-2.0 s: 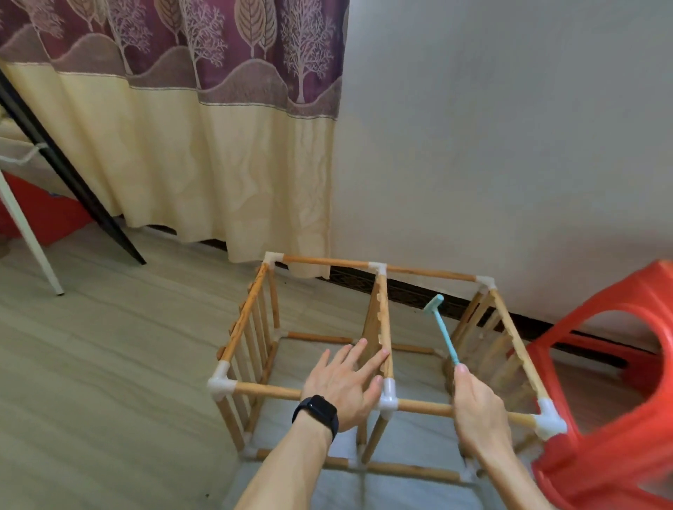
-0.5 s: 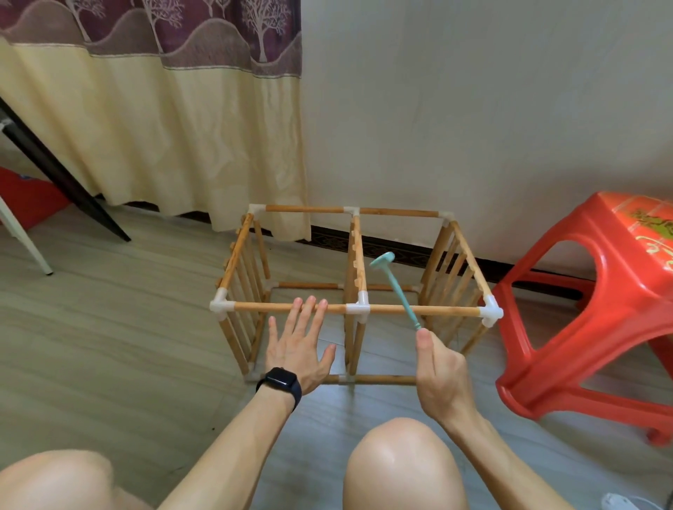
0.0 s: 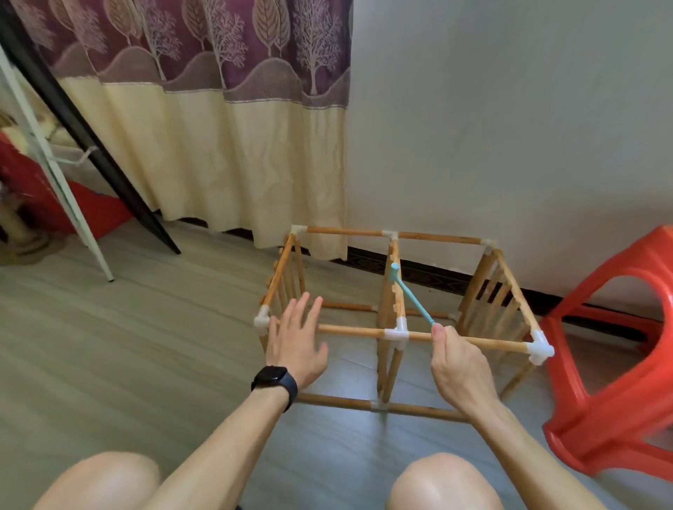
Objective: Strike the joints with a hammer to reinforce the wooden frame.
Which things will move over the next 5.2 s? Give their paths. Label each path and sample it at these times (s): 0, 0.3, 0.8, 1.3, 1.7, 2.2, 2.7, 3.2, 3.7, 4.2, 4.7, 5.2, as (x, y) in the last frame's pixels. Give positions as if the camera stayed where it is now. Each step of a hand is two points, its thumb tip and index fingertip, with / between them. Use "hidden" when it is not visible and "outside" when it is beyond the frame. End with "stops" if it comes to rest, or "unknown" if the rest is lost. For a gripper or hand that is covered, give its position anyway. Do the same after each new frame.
small light-blue hammer: (413, 299) (395, 291) (311, 299) (301, 344) (311, 328) (353, 282) (350, 294) (317, 192) (299, 244) (309, 236) (453, 317) (426, 306)
wooden slatted shelf rack with white joints: (392, 318) (390, 319) (402, 322) (401, 324) (403, 325) (402, 318) (408, 337) (399, 330) (396, 328) (401, 335) (409, 338) (406, 347)
left hand: (326, 339)/(316, 291) (272, 330)/(263, 311) (296, 353)/(298, 354) (290, 360)/(296, 359) (290, 362)/(296, 359) (291, 296)/(284, 281) (301, 317)/(285, 286) (299, 316)/(285, 285) (300, 320)/(287, 286) (297, 323)/(284, 288) (358, 339)/(354, 340) (367, 347)/(364, 343)
right hand: (437, 323)/(434, 352) (418, 314)/(413, 342) (340, 305)/(355, 333) (320, 364)/(330, 400) (331, 355)/(338, 391) (367, 301)/(366, 329) (367, 305)/(370, 336) (322, 228)/(315, 248) (316, 247)/(316, 266) (332, 245)/(338, 268) (492, 337)/(478, 362) (460, 326)/(452, 339)

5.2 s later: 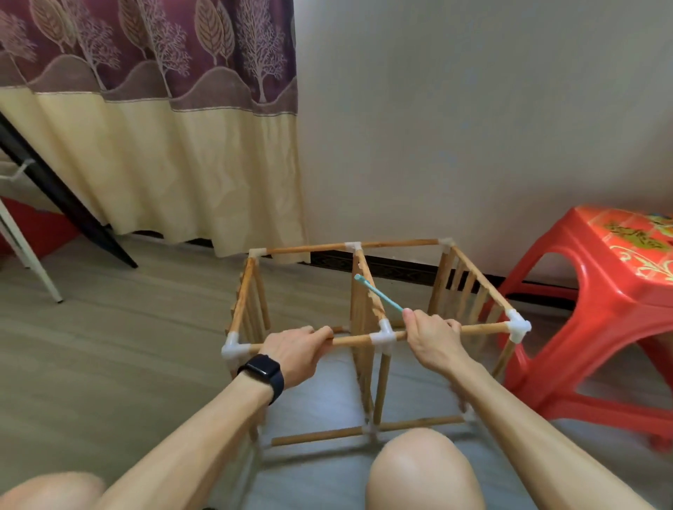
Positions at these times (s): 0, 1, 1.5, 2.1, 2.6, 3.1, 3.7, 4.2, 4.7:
small light-blue hammer: (382, 295) (375, 310) (429, 294) (505, 324) (531, 325) (497, 328) (468, 295) (459, 270) (454, 271)
wooden slatted shelf rack with white joints: (368, 336) (354, 295) (346, 309) (350, 314) (350, 316) (351, 319) (343, 332) (339, 323) (338, 325)
left hand: (330, 338)/(328, 336) (357, 343)/(348, 320) (351, 324)/(346, 300) (369, 333)/(360, 305) (373, 344)/(360, 307) (388, 337)/(360, 338) (367, 329)/(351, 289) stops
right hand: (412, 310)/(406, 323) (401, 335)/(393, 349) (439, 327)/(430, 352) (526, 350)/(518, 376) (517, 362)/(499, 383) (516, 362)/(504, 394) (483, 313)/(477, 338) (478, 273)/(468, 292) (468, 276)/(468, 297)

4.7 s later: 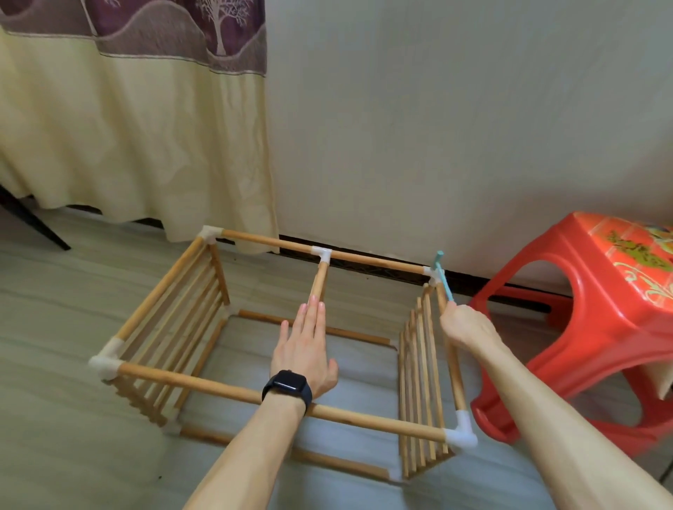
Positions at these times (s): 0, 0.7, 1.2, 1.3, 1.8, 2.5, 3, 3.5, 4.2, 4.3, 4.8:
small light-blue hammer: (444, 281) (348, 222) (341, 256) (361, 244) (393, 326) (357, 377) (358, 380) (257, 277) (158, 368) (162, 341) (217, 286)
wooden slatted shelf rack with white joints: (305, 352) (299, 351) (301, 351) (303, 350) (329, 329) (325, 347) (320, 349) (292, 352) (274, 356) (275, 354) (281, 348)
left hand: (335, 350)/(320, 295) (328, 348)/(315, 294) (327, 348)/(316, 294) (325, 347)/(316, 292) (350, 301)/(342, 270) (265, 356)/(257, 320) (265, 354)/(256, 320) (202, 350)/(159, 320) (160, 405)/(149, 346) (161, 408)/(150, 347) (133, 364)/(154, 339)
right hand: (461, 289)/(457, 310) (366, 244)/(358, 263) (359, 265)/(359, 281) (372, 265)/(366, 283) (416, 359)/(420, 396) (387, 406)/(395, 436) (391, 401)/(392, 434) (288, 297)/(305, 337) (186, 385)/(202, 426) (190, 373)/(200, 416) (239, 304)/(245, 341)

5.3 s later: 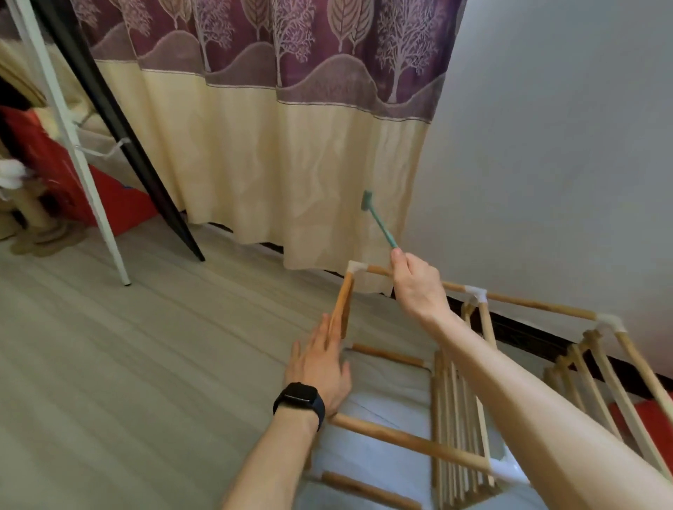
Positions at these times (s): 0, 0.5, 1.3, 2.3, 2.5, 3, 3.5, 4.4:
small light-blue hammer: (381, 223) (361, 261) outside outside (593, 226) (442, 236) outside (637, 355)
wooden slatted shelf rack with white joints: (463, 405) (459, 405) (496, 421) outside (485, 467) (433, 461) (423, 448) (416, 430)
left hand: (348, 356)/(334, 309) (345, 368)/(335, 314) (431, 383)/(404, 350) (556, 232)/(506, 243) (389, 233)/(369, 204) (261, 257)/(263, 243) (492, 305)/(457, 259) (471, 291)/(436, 272)
right hand: (398, 248)/(392, 277) (385, 279)/(375, 296) outside outside/(638, 259) (616, 289)/(548, 307) (488, 267)/(455, 297) outside outside

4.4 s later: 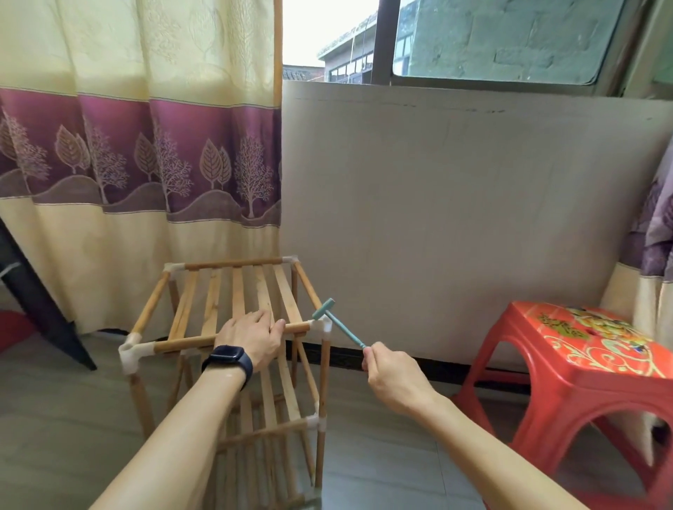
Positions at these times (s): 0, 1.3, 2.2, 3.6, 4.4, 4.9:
small light-blue hammer: (343, 327) (350, 276) (338, 313) (358, 284) (305, 316) (285, 341)
wooden slatted shelf rack with white joints: (247, 389) (241, 390) (231, 403) (237, 404) (192, 424) (176, 418)
left hand: (282, 318)/(270, 314) (281, 318)/(270, 318) (205, 340)/(225, 335) (285, 321)/(277, 320) (89, 351)/(97, 320) (237, 334)/(234, 336)
right hand: (367, 344)/(369, 364) (372, 316)/(368, 347) (357, 328)/(355, 360) (378, 318)/(377, 346) (323, 331)/(329, 363) (310, 358)/(326, 387)

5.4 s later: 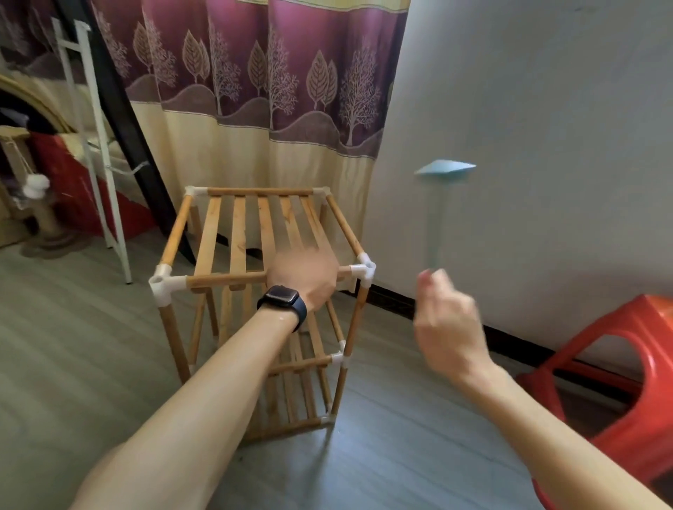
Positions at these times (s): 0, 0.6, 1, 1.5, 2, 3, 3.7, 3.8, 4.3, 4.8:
small light-blue hammer: (436, 216) (383, 278) (401, 253) (379, 253) (389, 237) (387, 240) (405, 217) (389, 241) (387, 241) (362, 345)
wooden slatted shelf rack with white joints: (268, 321) (268, 319) (269, 318) (274, 313) (275, 305) (276, 306) (278, 302) (278, 304) (279, 299) (273, 298)
left hand: (326, 256)/(321, 255) (328, 256)/(321, 251) (328, 256)/(320, 259) (211, 239)/(213, 218) (326, 237)/(313, 235) (324, 242)/(312, 238) (326, 239)/(313, 235) (326, 242)/(312, 237) (323, 239)/(312, 232) (320, 317)/(325, 280)
right hand: (420, 274)/(414, 298) (407, 291)/(411, 321) (420, 286)/(427, 321) (397, 275)/(400, 307) (405, 253)/(405, 280) (412, 251)/(405, 274) (411, 256)/(401, 279) (410, 260)/(401, 286) (406, 264)/(401, 292) (377, 366)/(377, 391)

